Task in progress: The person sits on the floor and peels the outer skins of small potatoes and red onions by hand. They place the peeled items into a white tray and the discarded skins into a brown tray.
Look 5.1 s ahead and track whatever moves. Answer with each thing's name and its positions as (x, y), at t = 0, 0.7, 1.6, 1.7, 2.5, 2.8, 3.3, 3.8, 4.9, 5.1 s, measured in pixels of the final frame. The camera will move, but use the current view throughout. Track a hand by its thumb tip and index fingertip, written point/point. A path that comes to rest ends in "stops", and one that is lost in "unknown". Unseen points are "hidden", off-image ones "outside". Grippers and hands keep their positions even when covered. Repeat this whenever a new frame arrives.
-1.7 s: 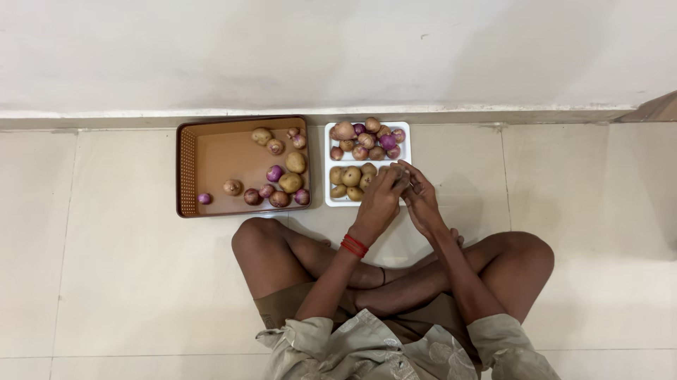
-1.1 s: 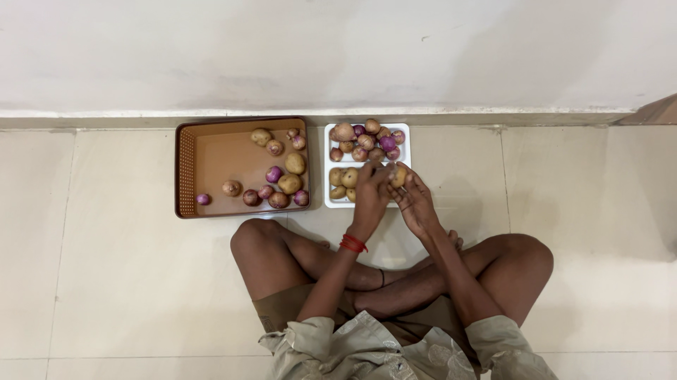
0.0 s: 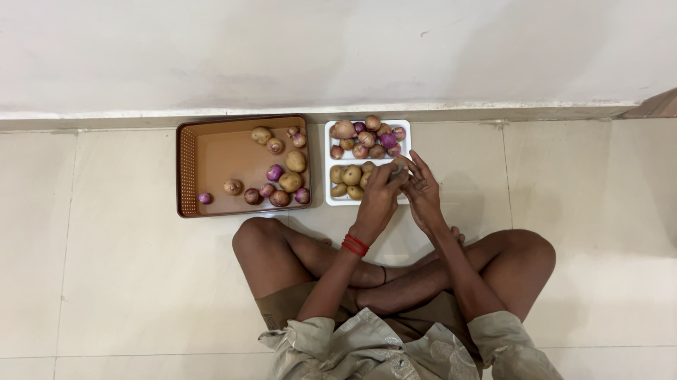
small grey scrubbing cloth: (399, 173) (386, 164) (392, 174) (391, 172) (391, 174) (386, 165) (385, 162) (380, 163) (385, 166) (398, 172)
left hand: (397, 188)/(407, 171) (392, 173)/(396, 162) (390, 189)/(402, 173) (389, 184)/(399, 169) (392, 186)/(404, 171) (390, 176)/(395, 160) (388, 168)/(392, 157) (384, 166)/(387, 157) (390, 177)/(395, 160) (400, 193)/(407, 173)
right hand: (400, 182)/(411, 151) (394, 187)/(420, 151) (406, 175)/(403, 159) (406, 176)/(403, 160) (397, 183)/(401, 158) (395, 185)/(399, 159) (394, 187)/(397, 162) (392, 188)/(395, 163) (408, 180)/(403, 169) (409, 179)/(403, 166)

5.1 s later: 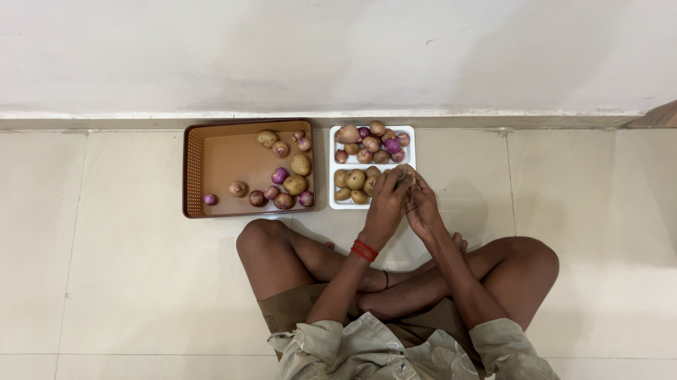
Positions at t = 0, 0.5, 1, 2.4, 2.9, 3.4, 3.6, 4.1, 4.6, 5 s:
small grey scrubbing cloth: (401, 176) (401, 177) (402, 175) (389, 169) (386, 167) (385, 168) (399, 176) (402, 175) (390, 166) (397, 172)
left hand: (402, 196)/(410, 177) (398, 193)/(408, 177) (398, 195)/(408, 177) (391, 174)/(395, 163) (393, 181)/(393, 163) (391, 178)/(394, 164) (398, 192)/(409, 177) (397, 195)/(411, 179) (392, 173)/(394, 164) (393, 186)/(402, 169)
right hand: (411, 183)/(406, 171) (406, 184)/(407, 163) (401, 190)/(404, 164) (407, 183)/(404, 165) (398, 189)/(402, 164) (397, 189)/(399, 165) (400, 189)/(403, 166) (404, 188)/(407, 162) (409, 180)/(409, 161) (413, 179)/(409, 167)

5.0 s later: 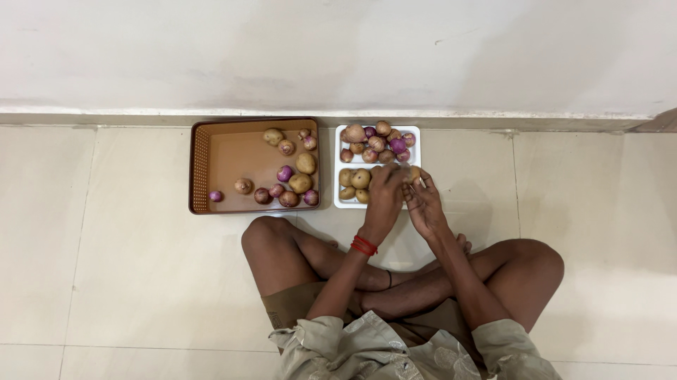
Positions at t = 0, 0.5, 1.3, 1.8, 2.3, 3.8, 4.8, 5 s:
left hand: (398, 187)/(406, 171) (405, 188)/(408, 165) (407, 200)/(415, 182) (408, 196)/(416, 179) (414, 203)/(418, 180) (401, 196)/(413, 181) (393, 177)/(397, 166) (403, 195)/(415, 180)
right hand: (418, 180)/(414, 168) (419, 180)/(412, 178) (420, 179)/(413, 173) (419, 182)/(411, 171) (417, 185)/(411, 171) (408, 192)/(418, 157) (410, 185)/(410, 165) (419, 179)/(416, 164)

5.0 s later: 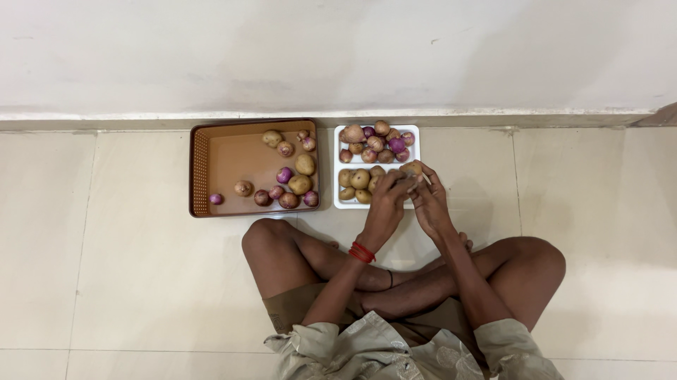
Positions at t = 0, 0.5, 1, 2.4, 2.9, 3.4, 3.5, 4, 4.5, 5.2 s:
small yellow-brown potato: (413, 170) (411, 174) (415, 171) (403, 177) (410, 173) (407, 174) (402, 178) (399, 179) (397, 182) (405, 178)
small grey scrubbing cloth: (407, 179) (406, 176) (409, 175) (390, 173) (401, 178) (401, 177) (390, 171) (389, 169) (385, 173) (392, 176)
left hand: (403, 194)/(414, 179) (399, 195)/(414, 180) (402, 199)/(415, 182) (389, 172)/(396, 163) (399, 191)/(409, 177) (400, 193)/(405, 175) (392, 180)/(398, 165) (391, 181)/(397, 164) (386, 174)/(392, 162) (392, 179)/(397, 166)
right hand: (419, 177)/(416, 162) (419, 179)/(415, 163) (423, 179)/(416, 164) (403, 189)/(408, 164) (419, 174)/(411, 171) (412, 181)/(406, 168) (407, 183)/(404, 167) (399, 193)/(402, 168) (398, 194)/(401, 169) (410, 183)/(406, 169)

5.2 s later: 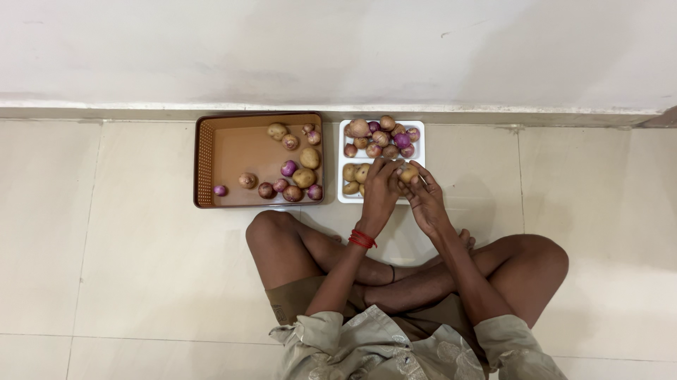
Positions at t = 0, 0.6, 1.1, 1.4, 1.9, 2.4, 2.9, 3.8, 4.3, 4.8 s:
left hand: (396, 173)/(402, 160) (402, 185)/(412, 170) (397, 179)/(405, 165) (401, 185)/(409, 166) (396, 177)/(402, 163) (399, 188)/(411, 171) (393, 174)/(396, 162) (399, 176)/(404, 163) stops
right hand: (414, 178)/(410, 164) (422, 173)/(412, 170) (415, 176)/(409, 159) (410, 180)/(410, 160) (404, 185)/(405, 163) (402, 189)/(406, 165) (414, 180)/(412, 163) (421, 176)/(411, 174) stops

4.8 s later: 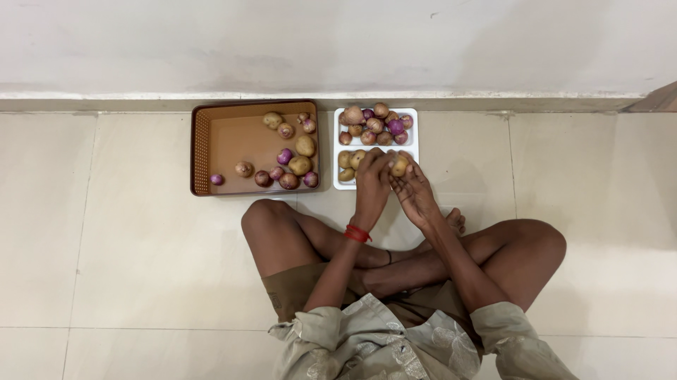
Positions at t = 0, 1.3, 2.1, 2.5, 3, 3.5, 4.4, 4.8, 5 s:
small yellow-brown potato: (399, 166) (398, 167) (396, 168) (401, 159) (402, 164) (396, 168) (400, 169) (415, 161) (401, 165)
small grey scrubbing cloth: (387, 164) (386, 164) (384, 159) (384, 172) (360, 188) stops
left hand: (387, 168)/(393, 154) (385, 165)/(392, 153) (386, 176)/(393, 157) (387, 164)/(386, 158) (356, 183)/(361, 178) (348, 186)/(355, 183) stops
right hand: (412, 167)/(401, 156) (408, 169)/(401, 157) (388, 178)/(399, 148) (402, 169)/(409, 150) (399, 174)/(407, 153) (395, 179)/(395, 161) (396, 179)/(398, 162) (409, 169)/(419, 154) (398, 176)/(401, 157)

